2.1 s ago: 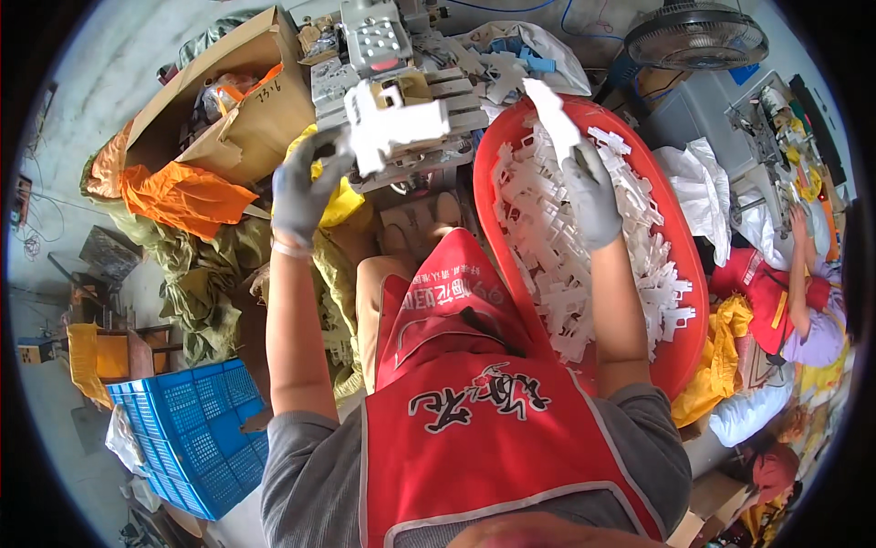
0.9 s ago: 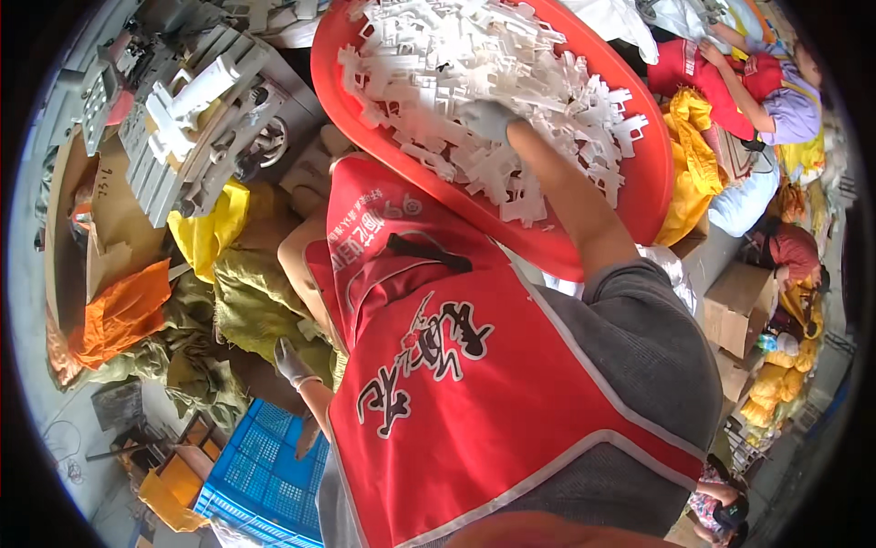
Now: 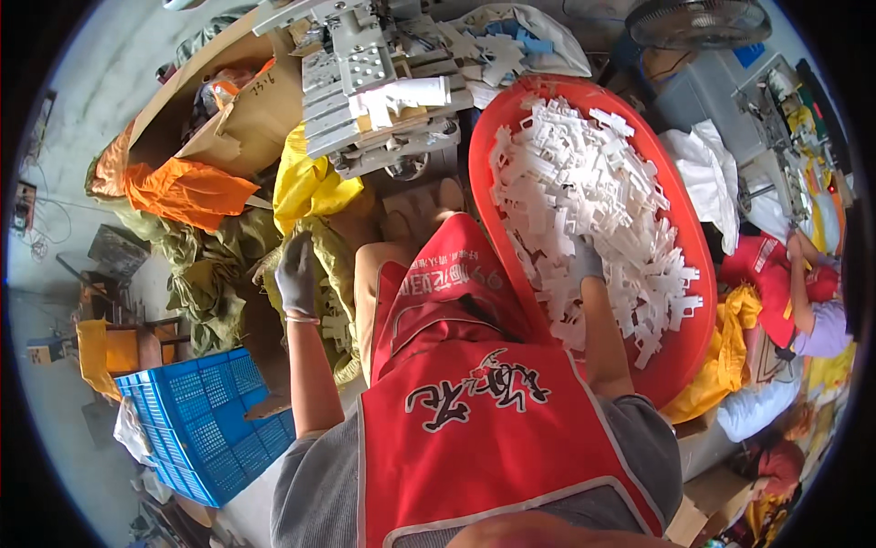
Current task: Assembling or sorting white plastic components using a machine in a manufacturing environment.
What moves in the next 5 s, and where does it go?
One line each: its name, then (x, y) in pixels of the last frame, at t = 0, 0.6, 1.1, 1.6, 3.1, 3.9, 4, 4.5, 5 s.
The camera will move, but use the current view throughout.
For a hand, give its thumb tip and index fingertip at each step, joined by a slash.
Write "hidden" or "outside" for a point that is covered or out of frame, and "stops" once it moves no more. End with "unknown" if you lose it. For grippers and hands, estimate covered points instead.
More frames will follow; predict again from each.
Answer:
white plastic toy gun shell: (397, 99) (397, 99) (342, 69) (277, 225) hidden hidden hidden hidden hidden
white plastic toy gun shell: hidden (554, 152) (455, 56) (397, 93) (394, 99) (318, 130) (288, 183) (307, 284) hidden
white plastic toy gun shell: hidden hidden hidden hidden (522, 202) (439, 83) (403, 83) (394, 92) (394, 92)
left hand: (305, 243)/(303, 235) (362, 114)/(358, 92) (310, 109)/(307, 98) (273, 262)/(268, 253) (300, 211)/(300, 199) (295, 170)/(283, 155) (276, 218)/(267, 207) (287, 300)/(283, 297) (320, 289)/(319, 282)
right hand: (573, 255)/(571, 232) (573, 200)/(574, 174) (488, 93)/(482, 63) (442, 101)/(417, 74) (535, 212)/(529, 203) (487, 120)/(481, 83) (457, 103)/(440, 70) (493, 133)/(490, 110) (534, 242)/(528, 238)

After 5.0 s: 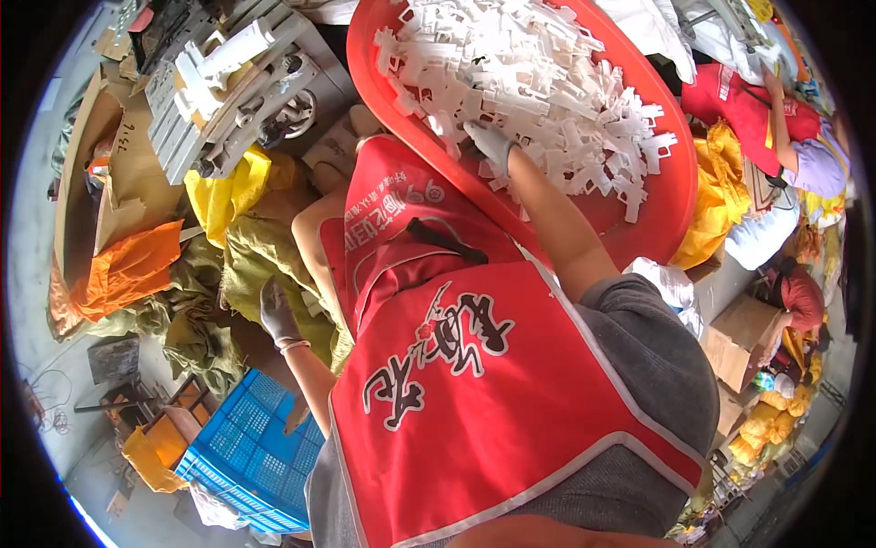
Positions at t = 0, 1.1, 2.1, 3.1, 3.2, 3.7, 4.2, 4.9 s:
white plastic toy gun shell: (216, 66) (216, 66) (135, 134) hidden hidden hidden hidden hidden
white plastic toy gun shell: hidden (497, 68) (225, 44) (220, 72) (220, 72) (220, 72) (220, 72) (186, 69)
left hand: (276, 285)/(272, 278) (221, 242)/(215, 228) (146, 177)/(134, 169) (287, 315)/(287, 312) (289, 307)/(287, 302) (287, 291)/(282, 284) (225, 242)/(219, 229) (167, 132)/(154, 118)
right hand: (464, 131)/(457, 129) (520, 98)/(524, 82) (272, 7)/(272, 30) (456, 106)/(458, 96) (457, 107)/(455, 86) (467, 102)/(465, 92) (489, 142)/(478, 134) (381, 6)/outside

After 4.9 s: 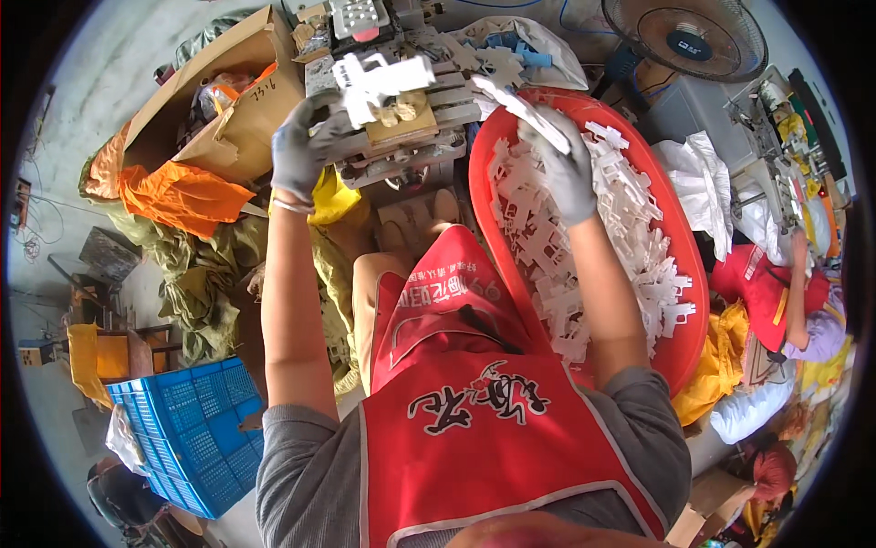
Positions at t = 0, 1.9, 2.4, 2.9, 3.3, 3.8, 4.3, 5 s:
white plastic toy gun shell: (523, 112) (404, 106) (404, 106) (401, 92) (267, 213) (313, 297) hidden hidden
white plastic toy gun shell: hidden (519, 226) (539, 208) (528, 113) (401, 95) (408, 105) stops
left hand: (338, 120)/(333, 100) (307, 304)/(308, 299) (297, 189)/(292, 172) (358, 125)/(352, 103) (261, 249)/(252, 239) (283, 314)/(277, 310) (326, 324)/(324, 317) (315, 277)/(313, 268)
right hand: (539, 137)/(537, 110) (537, 235)/(536, 220) (561, 232)/(563, 213) (559, 147)/(554, 127) (442, 110)/(432, 93) (531, 148)/(527, 141) (518, 204)/(531, 189) (531, 232)/(539, 212)

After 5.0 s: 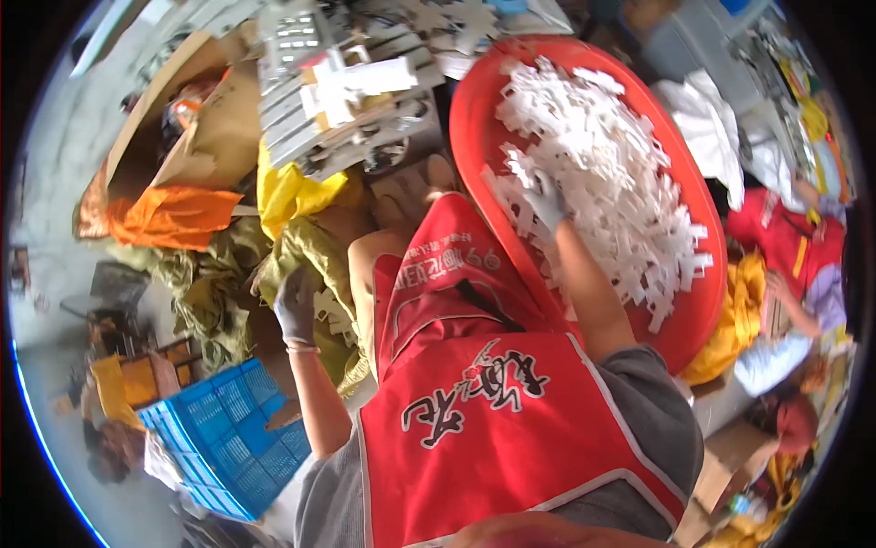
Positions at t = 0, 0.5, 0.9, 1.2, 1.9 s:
white plastic toy gun shell: (353, 84) (353, 84) (329, 69) (250, 196) (327, 310)
white plastic toy gun shell: (520, 167) (532, 129) (500, 66) (370, 67) (340, 76)
left hand: (304, 276)/(301, 267) (312, 125)/(299, 97) (296, 113)/(286, 91) (250, 239)/(237, 224) (290, 312)/(286, 307)
right hand: (527, 189)/(531, 167) (554, 164)/(549, 142) (523, 106)/(514, 81) (402, 80)/(379, 54) (520, 183)/(517, 169)

